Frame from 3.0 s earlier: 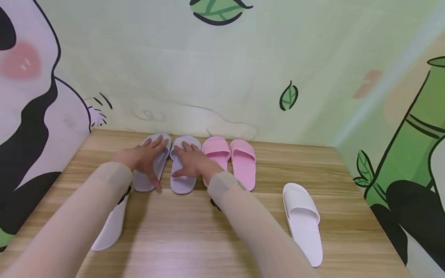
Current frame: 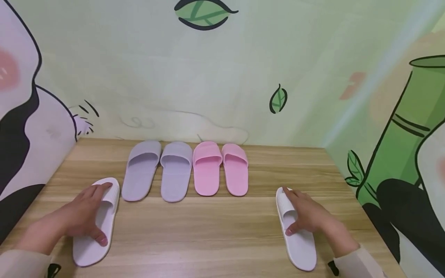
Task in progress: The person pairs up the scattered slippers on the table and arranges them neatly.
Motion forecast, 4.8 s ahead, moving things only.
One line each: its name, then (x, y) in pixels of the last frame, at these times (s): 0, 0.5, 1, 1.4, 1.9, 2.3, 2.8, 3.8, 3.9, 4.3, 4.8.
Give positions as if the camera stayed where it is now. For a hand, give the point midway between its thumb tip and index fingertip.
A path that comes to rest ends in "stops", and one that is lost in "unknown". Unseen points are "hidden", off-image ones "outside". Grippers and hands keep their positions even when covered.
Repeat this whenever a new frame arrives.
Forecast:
white slipper: (97, 221) (97, 221) (98, 225) (99, 229) (101, 233) (101, 233) (107, 238) (134, 242) (136, 242) (145, 243) (158, 243)
white slipper: (296, 227) (296, 227) (295, 228) (293, 230) (291, 232) (288, 233) (286, 235) (272, 240) (271, 240) (265, 241) (259, 242)
left hand: (117, 206) (117, 206) (118, 209) (119, 213) (120, 216) (118, 217) (125, 221) (150, 227) (151, 227) (160, 227) (171, 228)
right hand: (277, 204) (275, 205) (274, 205) (273, 206) (271, 209) (269, 211) (266, 212) (254, 216) (253, 216) (248, 218) (242, 219)

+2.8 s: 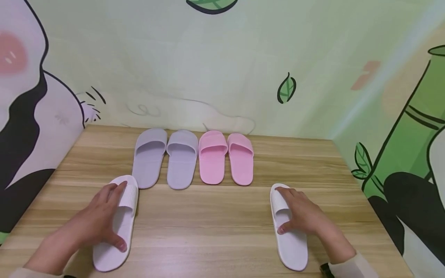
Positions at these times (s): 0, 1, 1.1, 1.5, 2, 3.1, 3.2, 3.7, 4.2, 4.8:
white slipper: (116, 222) (142, 227) (144, 227) (153, 228) (165, 229) (201, 231) (202, 231) stops
white slipper: (289, 225) (276, 229) (275, 230) (269, 230) (263, 231) (246, 234) (246, 233) (242, 233) stops
left hand: (133, 207) (156, 214) (158, 214) (166, 214) (177, 215) (211, 217) (212, 218) (213, 218) stops
right hand: (270, 203) (259, 206) (258, 206) (252, 208) (247, 209) (233, 209) (231, 209) (228, 210) stops

